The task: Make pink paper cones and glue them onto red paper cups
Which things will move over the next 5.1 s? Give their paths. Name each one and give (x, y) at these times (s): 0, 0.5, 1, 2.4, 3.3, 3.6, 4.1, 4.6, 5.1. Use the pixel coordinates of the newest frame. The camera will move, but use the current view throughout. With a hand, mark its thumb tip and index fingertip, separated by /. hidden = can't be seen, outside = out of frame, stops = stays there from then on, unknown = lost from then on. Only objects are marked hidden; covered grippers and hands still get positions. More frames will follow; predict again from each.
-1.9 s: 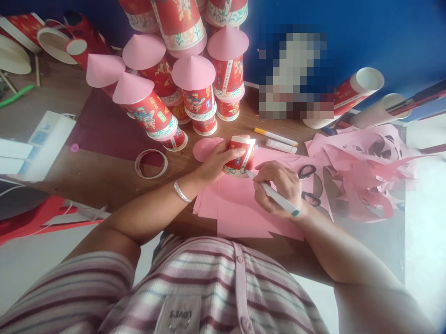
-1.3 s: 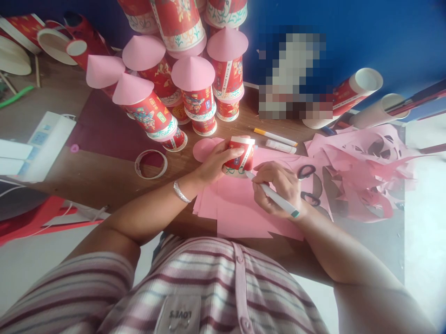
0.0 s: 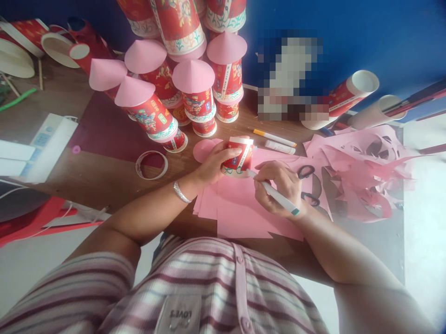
white marker with green end: (275, 194) (272, 197) (273, 196) (271, 198) (275, 186) (281, 182) (284, 182) (277, 189) (274, 198)
left hand: (242, 148)/(249, 144) (244, 149)/(249, 148) (243, 148)/(249, 147) (243, 148)/(251, 149) (246, 153)/(248, 140) (245, 151)/(248, 141) (240, 144)/(247, 133) (248, 151)/(249, 141) (245, 149)/(250, 147)

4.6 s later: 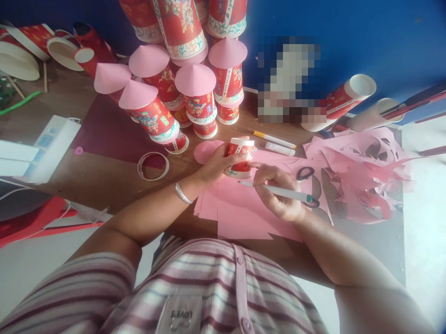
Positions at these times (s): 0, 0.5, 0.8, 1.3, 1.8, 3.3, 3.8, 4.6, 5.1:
white marker with green end: (277, 190) (274, 198) (274, 198) (272, 197) (273, 195) (269, 198) (270, 194) stops

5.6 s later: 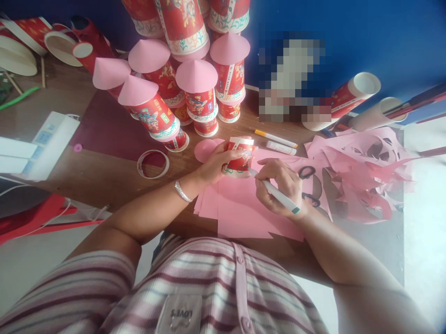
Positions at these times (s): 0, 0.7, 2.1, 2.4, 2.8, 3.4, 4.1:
left hand: (244, 152)/(250, 141) (245, 151)/(251, 151) (244, 149)/(250, 148) (245, 150)/(250, 156) stops

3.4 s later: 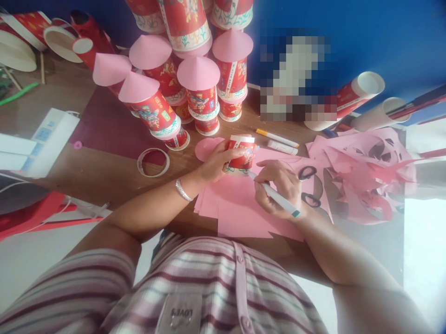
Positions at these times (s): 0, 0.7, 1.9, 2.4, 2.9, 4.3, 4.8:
white marker with green end: (275, 195) (274, 198) (271, 195) (283, 196) (273, 199) (286, 191) (276, 204)
left hand: (247, 149)/(251, 155) (248, 149)/(252, 155) (249, 153)/(251, 138) (245, 147)/(250, 142) (251, 149)/(252, 147) stops
right hand: (259, 182)/(257, 186) (258, 184)/(256, 188) (253, 185)/(253, 190) (262, 186)/(262, 188) (255, 189)/(252, 193) (264, 183)/(266, 181) (258, 191)/(259, 192)

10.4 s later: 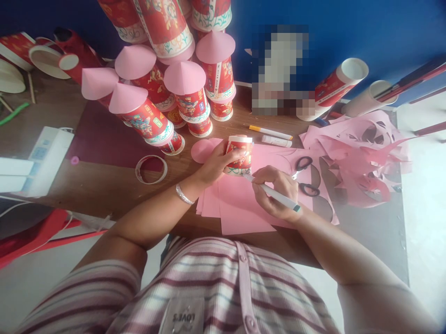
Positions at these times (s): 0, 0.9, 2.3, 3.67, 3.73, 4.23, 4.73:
white marker with green end: (274, 193) (276, 196) (274, 196) (278, 181) (278, 181) (280, 182) (283, 182)
left hand: (247, 149)/(247, 144) (246, 149)/(246, 148) (249, 153)/(248, 142) (237, 143)/(238, 143) (238, 144)/(240, 140) (243, 145)/(241, 142) (235, 140)/(239, 135)
right hand: (256, 182)/(256, 188) (258, 184)/(257, 188) (257, 183)/(256, 187) (263, 177)/(263, 172) (263, 177)/(263, 172) (265, 178)/(263, 172) (264, 176)/(263, 176)

